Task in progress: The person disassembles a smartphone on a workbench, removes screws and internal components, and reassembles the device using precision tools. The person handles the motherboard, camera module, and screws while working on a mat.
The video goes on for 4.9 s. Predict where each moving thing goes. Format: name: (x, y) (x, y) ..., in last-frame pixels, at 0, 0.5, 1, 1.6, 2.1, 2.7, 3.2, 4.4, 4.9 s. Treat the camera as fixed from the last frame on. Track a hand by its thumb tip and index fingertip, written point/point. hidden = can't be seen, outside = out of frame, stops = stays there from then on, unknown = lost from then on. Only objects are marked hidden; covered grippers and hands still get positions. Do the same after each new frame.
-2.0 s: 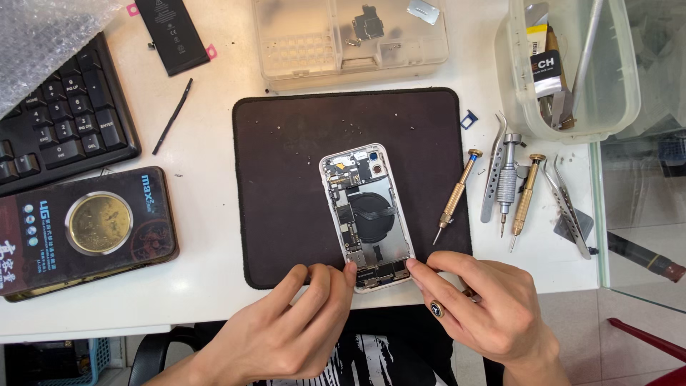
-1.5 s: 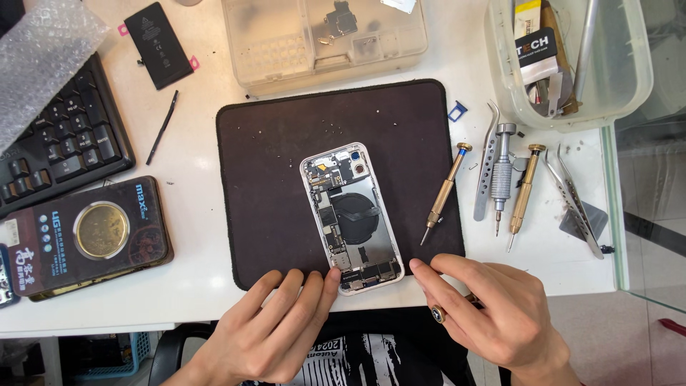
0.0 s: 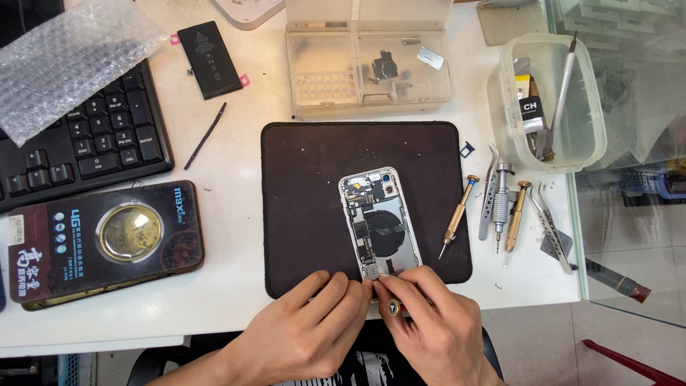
gold screwdriver with red band: (399, 307) (407, 304) (401, 297) (461, 218) (415, 291) (413, 294) (413, 296) (486, 277) (601, 265)
left hand: (348, 318)/(361, 290) (348, 318)/(361, 290) (349, 316)/(364, 284) (344, 314)/(365, 277) (347, 312)/(367, 274) (349, 310)/(366, 273) (353, 311)/(369, 275) (350, 313)/(366, 276) (375, 301)/(362, 267)
right hand: (380, 289)/(388, 277) (384, 292)/(387, 279) (379, 292)/(383, 278) (438, 215)/(444, 208) (396, 297)/(385, 274) (400, 305)/(384, 274) (397, 303)/(385, 273) (479, 270)/(478, 250) (643, 282)/(561, 239)

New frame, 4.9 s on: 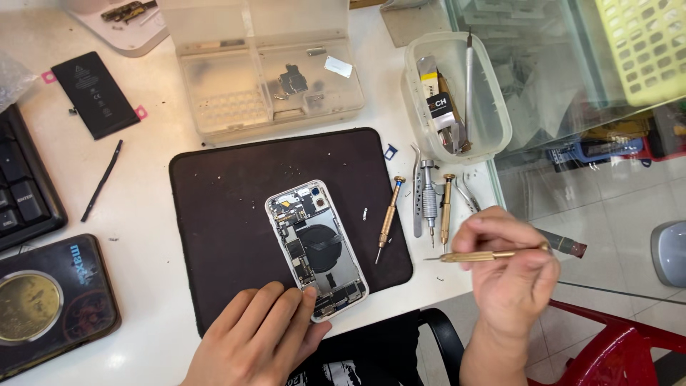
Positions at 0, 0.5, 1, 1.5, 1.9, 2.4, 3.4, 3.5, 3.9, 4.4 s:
gold screwdriver with red band: (488, 255) (427, 223) (387, 232) stops
gold screwdriver with blue band: (389, 218) (389, 218) (389, 218) (389, 218) (406, 214) (431, 140) (380, 269) (375, 277) (366, 276) (365, 274)
right hand: (548, 254)/(482, 227) (424, 219)/(447, 170) (411, 208)/(424, 185) (406, 182)/(415, 191) (404, 195)/(416, 202) (437, 131)/(439, 123) (380, 273)/(405, 202) (372, 285)/(397, 216) (362, 282)/(386, 219) (362, 278)/(386, 217)

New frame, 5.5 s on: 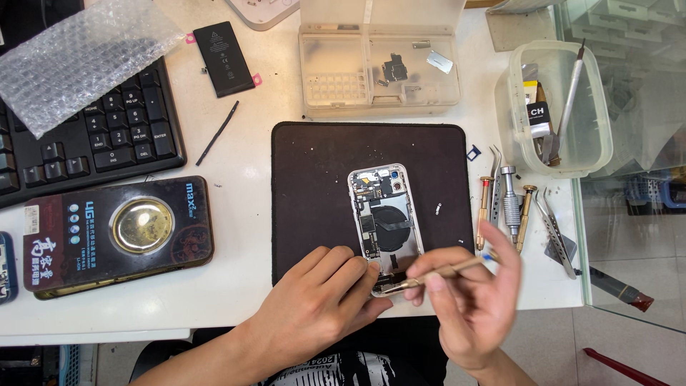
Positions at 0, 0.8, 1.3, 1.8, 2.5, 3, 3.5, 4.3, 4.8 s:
gold screwdriver with blue band: (439, 274) (423, 279) (421, 281) (430, 278) (467, 265) (487, 248) (490, 251) (493, 256) (424, 281)
right hand: (437, 276)/(480, 221) (412, 286)/(447, 261) (410, 287)/(444, 265) (420, 283)/(465, 263) (460, 269)/(509, 245) (477, 248)/(528, 213) (477, 250)/(533, 219) (482, 254)/(543, 225) (413, 288)/(454, 265)

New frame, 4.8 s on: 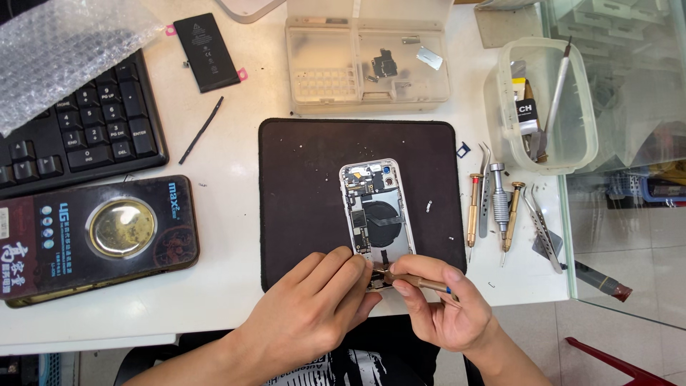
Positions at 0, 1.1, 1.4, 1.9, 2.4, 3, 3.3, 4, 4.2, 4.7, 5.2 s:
gold screwdriver with blue band: (418, 281) (384, 279) (376, 280) (378, 280) (381, 288) (381, 284) (380, 286) (422, 290) (498, 241) (464, 208) (473, 217)
right hand: (406, 287)/(448, 265) (390, 290)/(397, 277) (400, 287)/(393, 279) (375, 296)/(389, 274) (376, 296)/(381, 291) (384, 299)/(389, 289) (378, 298)/(386, 286) (421, 277)/(426, 269) (503, 236)/(579, 201) (448, 218)/(463, 184) (499, 201)/(507, 185)

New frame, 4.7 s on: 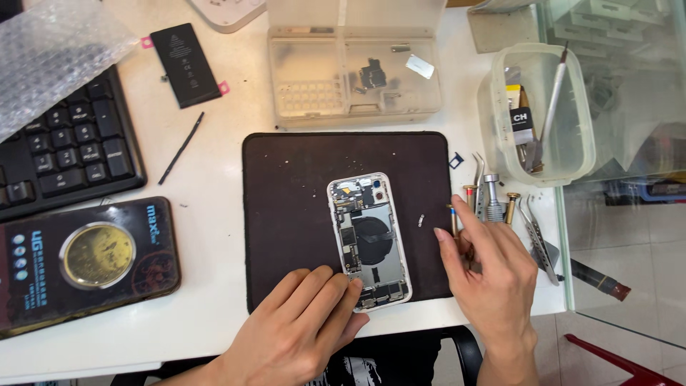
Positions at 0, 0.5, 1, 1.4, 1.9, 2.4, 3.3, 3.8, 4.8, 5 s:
gold screwdriver with red band: (471, 207) (471, 207) (468, 202) (534, 211) (457, 146) (449, 143) (448, 161) (448, 160) (433, 250) (395, 270)
right hand: (441, 232)/(455, 198) (493, 215)/(500, 199) (470, 216)/(485, 211) (519, 210)/(535, 202) (446, 152)/(495, 96) (435, 149)/(474, 103) (440, 162)/(479, 110) (441, 160)/(480, 110) (412, 259)/(468, 223) (378, 280)/(406, 252)

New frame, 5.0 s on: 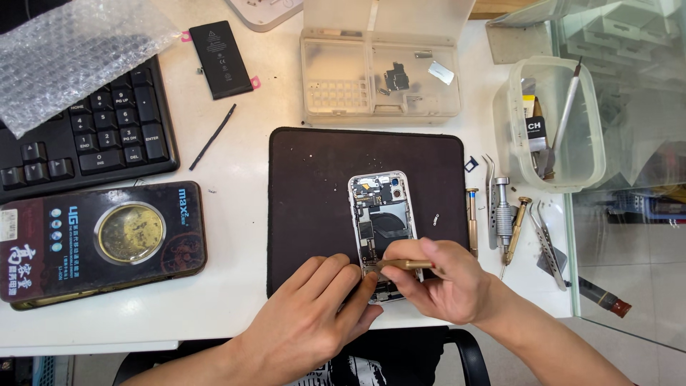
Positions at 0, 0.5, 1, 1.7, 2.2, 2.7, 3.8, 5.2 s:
gold screwdriver with red band: (406, 265) (395, 263) (392, 263) (376, 275) (377, 283) (379, 283) (386, 296) (428, 259)
left hand: (374, 315)/(371, 274) (373, 314)/(368, 280) (373, 315)/(366, 281) (374, 310)/(367, 281) (365, 320)/(360, 291) (371, 311)/(361, 292) (373, 313)/(363, 288) (372, 310)/(371, 272)
right hand: (392, 271)/(426, 240) (380, 275)/(405, 234) (378, 274)/(401, 237) (375, 291)/(372, 269) (365, 302)/(355, 284) (373, 295)/(359, 280) (381, 298)/(375, 282) (428, 263)/(447, 219)

